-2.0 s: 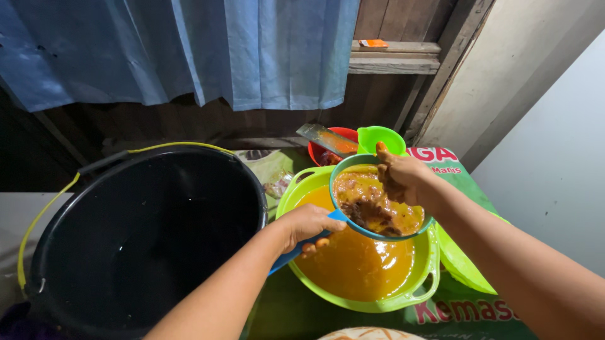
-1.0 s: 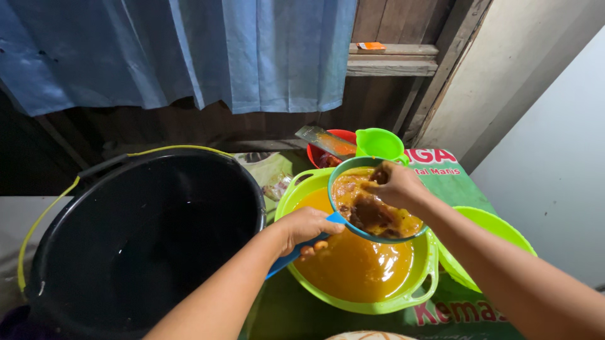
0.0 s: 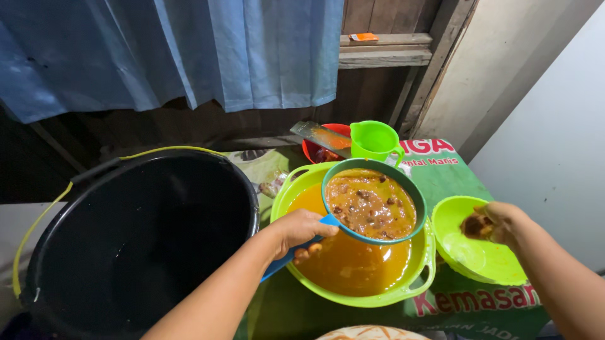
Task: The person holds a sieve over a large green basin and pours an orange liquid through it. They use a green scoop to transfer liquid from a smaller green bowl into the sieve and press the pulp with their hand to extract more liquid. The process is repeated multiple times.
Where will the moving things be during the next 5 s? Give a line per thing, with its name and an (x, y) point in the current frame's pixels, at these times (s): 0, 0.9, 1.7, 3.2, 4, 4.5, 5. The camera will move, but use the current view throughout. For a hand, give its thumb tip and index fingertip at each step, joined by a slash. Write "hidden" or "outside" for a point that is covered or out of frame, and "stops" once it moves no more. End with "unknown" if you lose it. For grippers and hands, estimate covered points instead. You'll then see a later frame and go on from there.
right hand: (473, 207)/(468, 212) (362, 189)/(362, 186) (362, 201)/(365, 191) (377, 175)/(366, 170) (370, 167)/(365, 179) (364, 171)/(365, 192) (408, 147)/(414, 179)

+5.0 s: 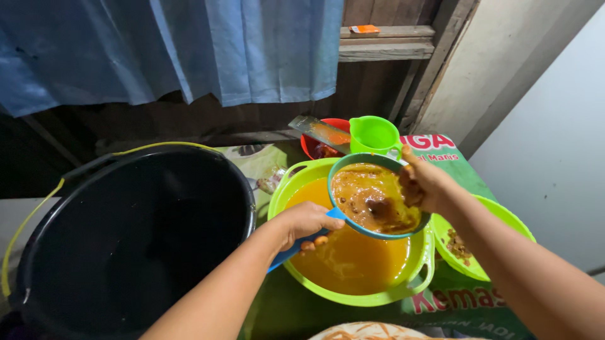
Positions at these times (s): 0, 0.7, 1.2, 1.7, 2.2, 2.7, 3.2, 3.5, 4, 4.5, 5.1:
teal sieve with blue handle: (376, 198) (391, 209) (390, 208) (394, 204) (393, 209) (386, 208) (382, 207) (382, 208) (407, 211) (489, 222) (481, 247)
left hand: (343, 224)/(333, 233) (355, 233)/(345, 240) (359, 231)/(354, 238) (361, 229)/(353, 237) (358, 233)/(352, 241) (355, 236)/(348, 243) (352, 235)/(347, 242) (354, 236)/(344, 247) (381, 241)/(372, 251) (466, 254)/(455, 248) (426, 201)/(422, 205)
right hand: (408, 145)/(414, 177) (481, 200)/(477, 207) (407, 214)/(396, 202) (360, 220)/(355, 208) (361, 219)/(356, 213) (415, 186)/(406, 177) (491, 216)/(493, 214) (492, 224)/(487, 223) (469, 209)/(465, 206) (536, 229)/(532, 216) (497, 214)/(489, 209)

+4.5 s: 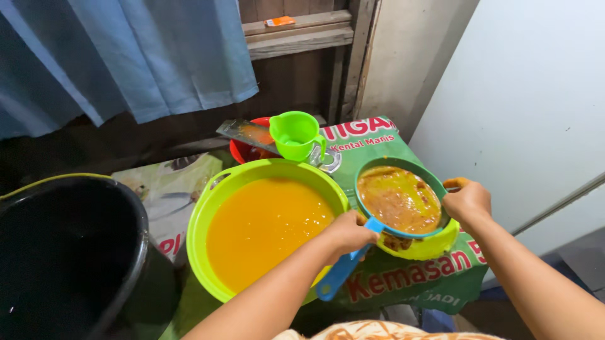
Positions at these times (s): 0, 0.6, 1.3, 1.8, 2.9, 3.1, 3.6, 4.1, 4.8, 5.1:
teal sieve with blue handle: (398, 201) (402, 225) stops
green plastic scoop with spout: (295, 134) (295, 134) (295, 137) (255, 121) (45, 266) (55, 286) (37, 278) outside (185, 198) (317, 191)
left hand: (378, 237)/(371, 232) (344, 189)/(343, 193) (269, 187)/(271, 189) (205, 178)/(206, 177) outside outside outside outside (183, 184)/(183, 178) (311, 182)/(300, 172)
right hand: (449, 198)/(447, 186) (417, 189)/(410, 185) (315, 154)/(325, 151) (287, 116)/(287, 116) (85, 260)/(86, 245) (82, 275)/(103, 254) (78, 244)/(89, 244) (64, 214)/(77, 215) (307, 139)/(303, 170) (386, 166)/(377, 177)

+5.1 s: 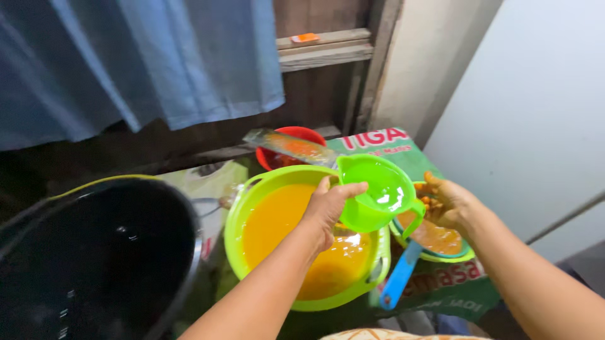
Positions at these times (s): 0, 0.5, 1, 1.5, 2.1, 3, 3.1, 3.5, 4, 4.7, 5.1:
teal sieve with blue handle: (428, 234) (428, 234) (428, 234) (428, 234) (428, 234) (434, 228) (432, 229) (435, 210) (442, 225) stops
green plastic scoop with spout: (375, 192) (424, 205) (425, 199) (430, 193) (434, 173) (478, 182) (488, 178) (510, 167) (529, 140) (379, 145) (137, 210)
left hand: (364, 184)/(346, 177) (426, 191)/(396, 182) (441, 178)/(402, 177) (459, 182)/(421, 162) (462, 158)/(423, 137) (449, 250)/(428, 239) (439, 259)/(422, 249) (441, 236)/(436, 229) (409, 271)/(423, 241) (336, 192)/(334, 183) (113, 263)/(103, 249)
right hand: (422, 174)/(412, 184) (421, 194)/(411, 199) (419, 197)/(409, 205) (436, 242)/(425, 243) (424, 239)/(422, 239) (500, 198)/(507, 192) (509, 197)/(517, 192) (528, 186)/(531, 185) (551, 163)/(557, 157) (422, 139)/(417, 138) (180, 200)/(182, 186)

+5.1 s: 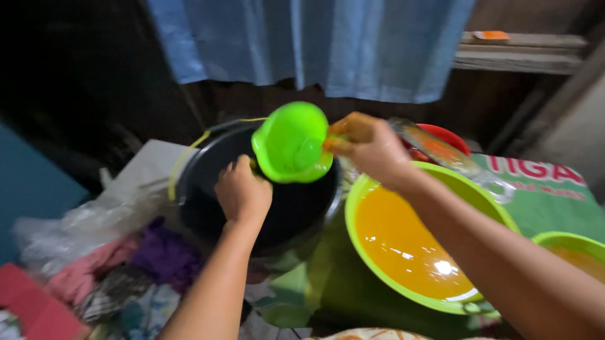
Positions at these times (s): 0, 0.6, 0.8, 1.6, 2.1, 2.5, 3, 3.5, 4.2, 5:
green plastic scoop with spout: (294, 143) (275, 216) (272, 208) (436, 146) outside outside outside outside outside outside
left hand: (257, 179)/(254, 165) (230, 193)/(230, 180) (224, 185)/(222, 176) (357, 149)/(358, 141) (584, 279)/(577, 271) (601, 278)/outside (557, 257)/(564, 251) (543, 256)/(537, 240) (523, 251)/(527, 238) (526, 248)/(528, 235)
right hand: (328, 146)/(331, 136) (277, 199)/(275, 198) (285, 182)/(287, 186) (490, 129)/(484, 131) outside outside outside outside outside outside

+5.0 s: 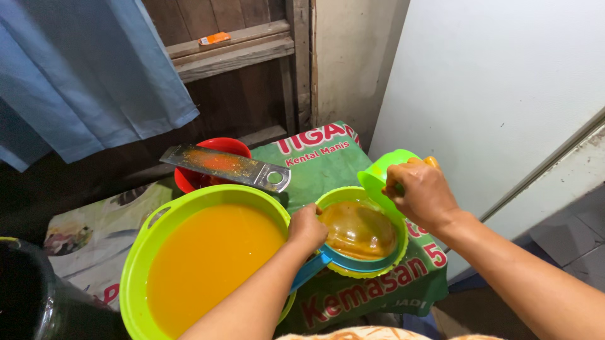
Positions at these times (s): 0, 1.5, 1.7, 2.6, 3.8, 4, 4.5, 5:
teal sieve with blue handle: (354, 236) (354, 236) (354, 236) (354, 236) (355, 200) (332, 186) (323, 195) (330, 204)
green plastic scoop with spout: (388, 178) outside outside outside stops
left hand: (318, 225)/(318, 212) outside outside (223, 255)/(225, 242) (319, 254)/(328, 232) (302, 235)/(310, 221) (289, 246)/(298, 233) (296, 253)/(304, 241)
right hand: (385, 189)/(397, 189) (48, 271)/(44, 261) (48, 308)/(48, 302) (346, 228)/(354, 219) (415, 172)/(412, 172) (375, 214)/(377, 202) (344, 238)/(334, 231) (349, 247)/(335, 235)

